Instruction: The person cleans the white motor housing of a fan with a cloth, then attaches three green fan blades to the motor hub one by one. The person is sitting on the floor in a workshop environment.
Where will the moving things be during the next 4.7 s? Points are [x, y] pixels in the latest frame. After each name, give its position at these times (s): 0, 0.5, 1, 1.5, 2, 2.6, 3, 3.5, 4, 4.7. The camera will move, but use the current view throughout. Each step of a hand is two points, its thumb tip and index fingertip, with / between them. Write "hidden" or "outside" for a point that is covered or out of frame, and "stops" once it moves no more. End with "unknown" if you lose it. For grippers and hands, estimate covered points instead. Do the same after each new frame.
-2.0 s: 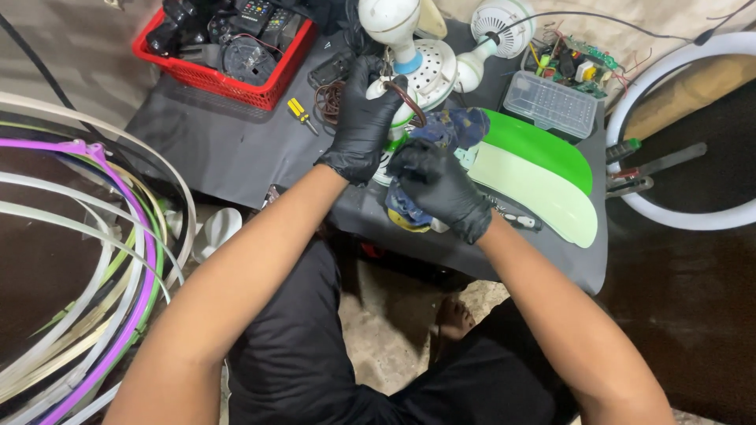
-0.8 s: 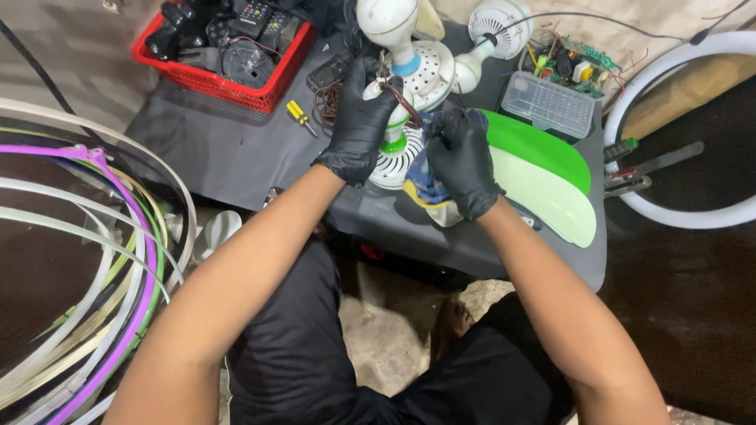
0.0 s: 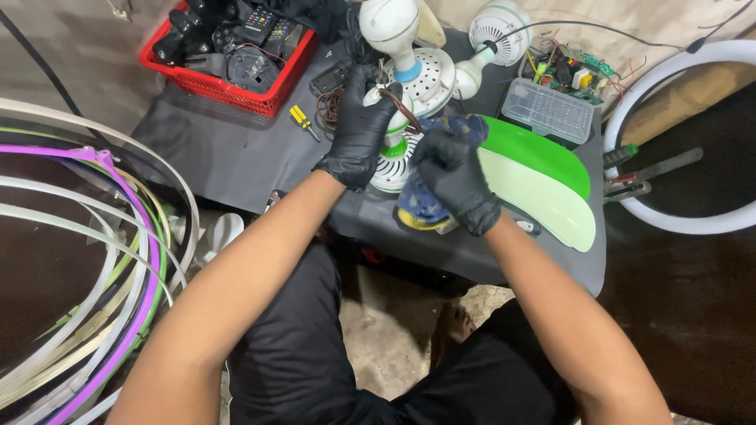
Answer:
left hand: [400, 85]/[388, 58] [401, 87]/[391, 62] [403, 85]/[394, 73] [403, 85]/[395, 71] [401, 83]/[393, 79] [401, 85]/[392, 78] [404, 84]/[393, 79] [402, 86]/[394, 75] [401, 86]/[391, 76] [405, 87]/[395, 70]
right hand: [428, 161]/[413, 165] [437, 148]/[429, 150] [432, 149]/[417, 144] [412, 168]/[400, 163] [418, 169]/[401, 167] [414, 171]/[396, 168] [436, 144]/[421, 144] [435, 148]/[419, 147] [428, 155]/[410, 152] [433, 149]/[415, 146]

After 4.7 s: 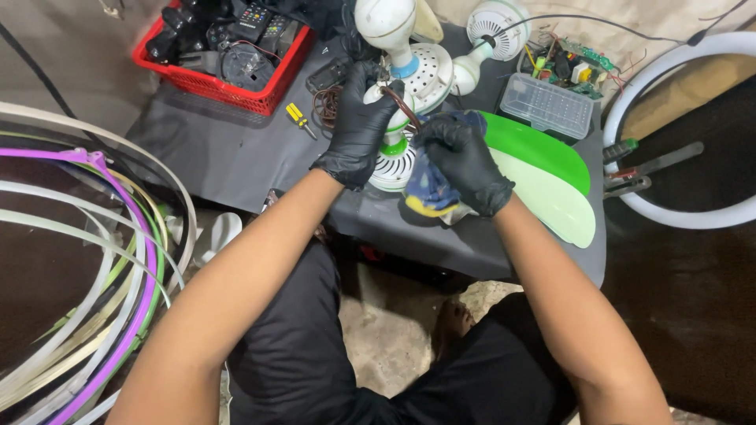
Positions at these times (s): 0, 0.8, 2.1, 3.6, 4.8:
blue and yellow patterned cloth: [428, 184] [438, 179] [419, 206] [432, 181] [418, 203]
right hand: [431, 147]/[413, 144] [445, 141]/[431, 144] [412, 171]/[398, 175] [440, 142]/[428, 140] [411, 165]/[401, 157]

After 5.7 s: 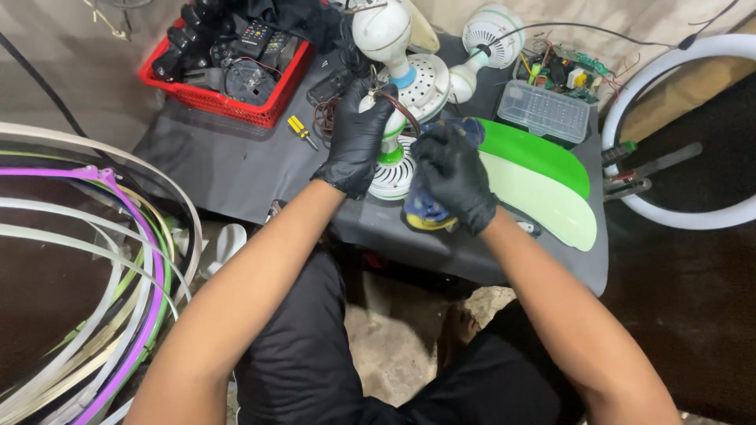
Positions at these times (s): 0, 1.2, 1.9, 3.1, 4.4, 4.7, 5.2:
white fan motor housing with green stripes: [391, 150] [393, 147] [397, 148] [389, 140] [383, 133] [375, 130] [372, 131]
blue and yellow patterned cloth: [422, 201] [444, 139] [455, 142] [463, 145] [429, 192] [423, 201] [438, 154]
left hand: [396, 92]/[388, 77] [397, 87]/[389, 75] [401, 95]/[390, 79] [377, 86]/[370, 74] [360, 76]/[357, 62] [350, 68]/[344, 61] [345, 65]/[342, 63]
right hand: [425, 158]/[417, 155] [392, 178]/[410, 158] [381, 176]/[414, 138] [417, 148]/[434, 114] [440, 132]/[431, 110] [399, 164]/[387, 132] [457, 119]/[456, 110]

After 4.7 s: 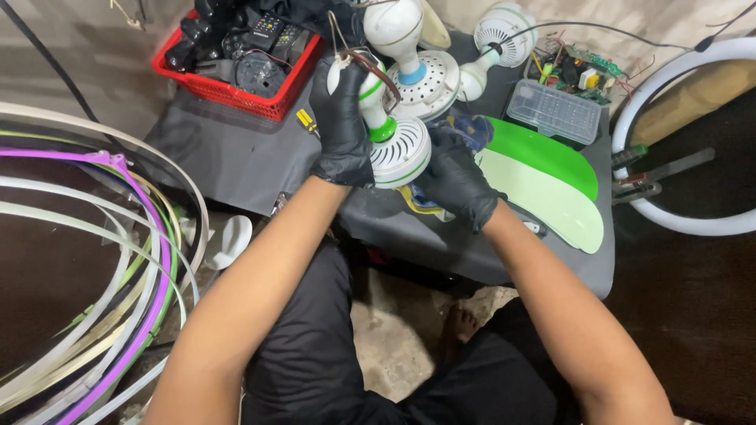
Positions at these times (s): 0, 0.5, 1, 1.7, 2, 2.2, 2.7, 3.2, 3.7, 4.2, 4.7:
white fan motor housing with green stripes: [382, 125] [378, 125] [395, 134] [393, 139] [393, 137] [402, 146] [398, 133] [398, 125] [410, 112] [385, 98] [361, 95]
blue and yellow patterned cloth: [428, 195] [444, 148] [437, 153] [439, 171] [450, 133] [435, 157] [426, 176] [426, 176] [426, 176] [426, 176] [421, 148]
left hand: [358, 62]/[353, 54] [353, 59]/[351, 57] [374, 79]/[368, 60] [374, 77]/[369, 57] [376, 81]/[381, 67] [392, 86]/[395, 62] [360, 74]/[376, 64] [360, 59]/[370, 45] [414, 102]/[412, 82] [381, 79]/[376, 63] [353, 71]/[343, 51]
right hand: [405, 160]/[393, 127] [464, 116]/[464, 107] [437, 128]/[431, 117] [446, 131]/[435, 129] [425, 151]/[410, 154] [444, 139]/[425, 138] [444, 131]/[431, 103] [409, 189]/[415, 124] [435, 159]/[429, 122] [437, 130]/[422, 108] [402, 176]/[406, 160]

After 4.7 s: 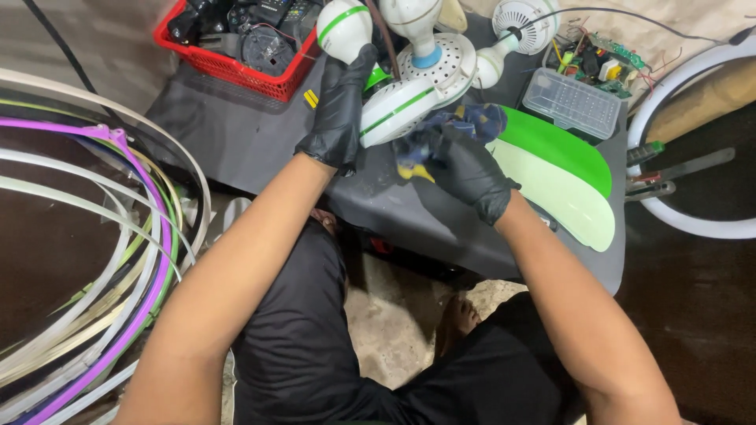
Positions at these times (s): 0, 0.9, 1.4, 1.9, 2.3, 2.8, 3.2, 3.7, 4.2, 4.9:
white fan motor housing with green stripes: [374, 77] [405, 82] [408, 81] [423, 84] [424, 87] [408, 80] [400, 78] [423, 83] [429, 88] [432, 99]
blue and yellow patterned cloth: [437, 136] [476, 96] [494, 98] [436, 170] [428, 181] [477, 104] [478, 98] [516, 94] [507, 100] [414, 179]
left hand: [367, 51]/[357, 29] [396, 56]/[386, 34] [398, 53]/[392, 29] [415, 59]/[416, 47] [418, 60]/[414, 39] [399, 53]/[380, 25] [384, 52]/[372, 34] [416, 58]/[393, 26] [429, 62]/[413, 34] [427, 73]/[429, 54]
right hand: [411, 164]/[417, 148] [474, 94]/[483, 58] [478, 99]/[482, 69] [503, 108]/[473, 87] [498, 109]/[455, 91] [467, 135]/[478, 85] [466, 116]/[474, 72] [512, 109]/[486, 70] [506, 109]/[486, 81] [503, 103]/[456, 86]

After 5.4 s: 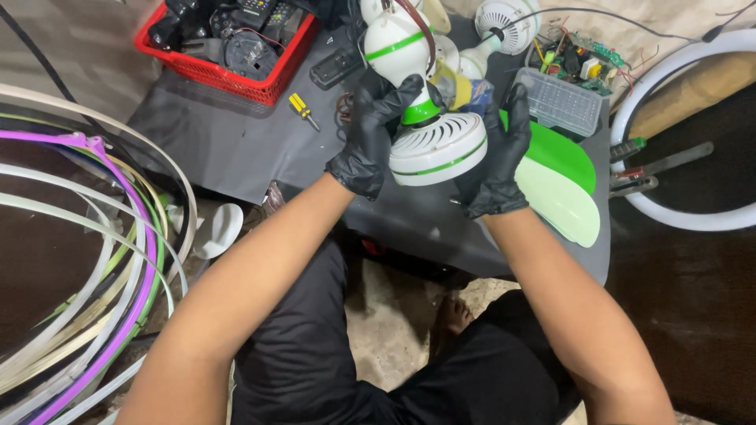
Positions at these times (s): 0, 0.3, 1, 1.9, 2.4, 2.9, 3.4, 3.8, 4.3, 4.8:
white fan motor housing with green stripes: [418, 104] [420, 99] [397, 99] [399, 104] [407, 120] [379, 122] [371, 150] [439, 127] [420, 154] [381, 116]
blue and yellow patterned cloth: [461, 94] [394, 181] [428, 105] [418, 114] [442, 90] [414, 101] [298, 58] [207, 90] [267, 125] [308, 122]
left hand: [416, 80]/[417, 49] [417, 74]/[417, 45] [409, 71]/[389, 31] [414, 82]/[388, 34] [429, 94]/[407, 44] [400, 103]/[381, 58] [384, 114]/[385, 82] [391, 139]/[388, 118] [378, 153]/[372, 139] [380, 133]/[365, 136]
right hand: [500, 97]/[508, 75] [487, 100]/[443, 80] [426, 124]/[416, 125] [427, 122]/[419, 131] [445, 110]/[447, 71] [439, 116]/[409, 86] [309, 31]/[283, 11] [212, 94]/[165, 53] [287, 104]/[266, 77] [377, 139]/[364, 115]

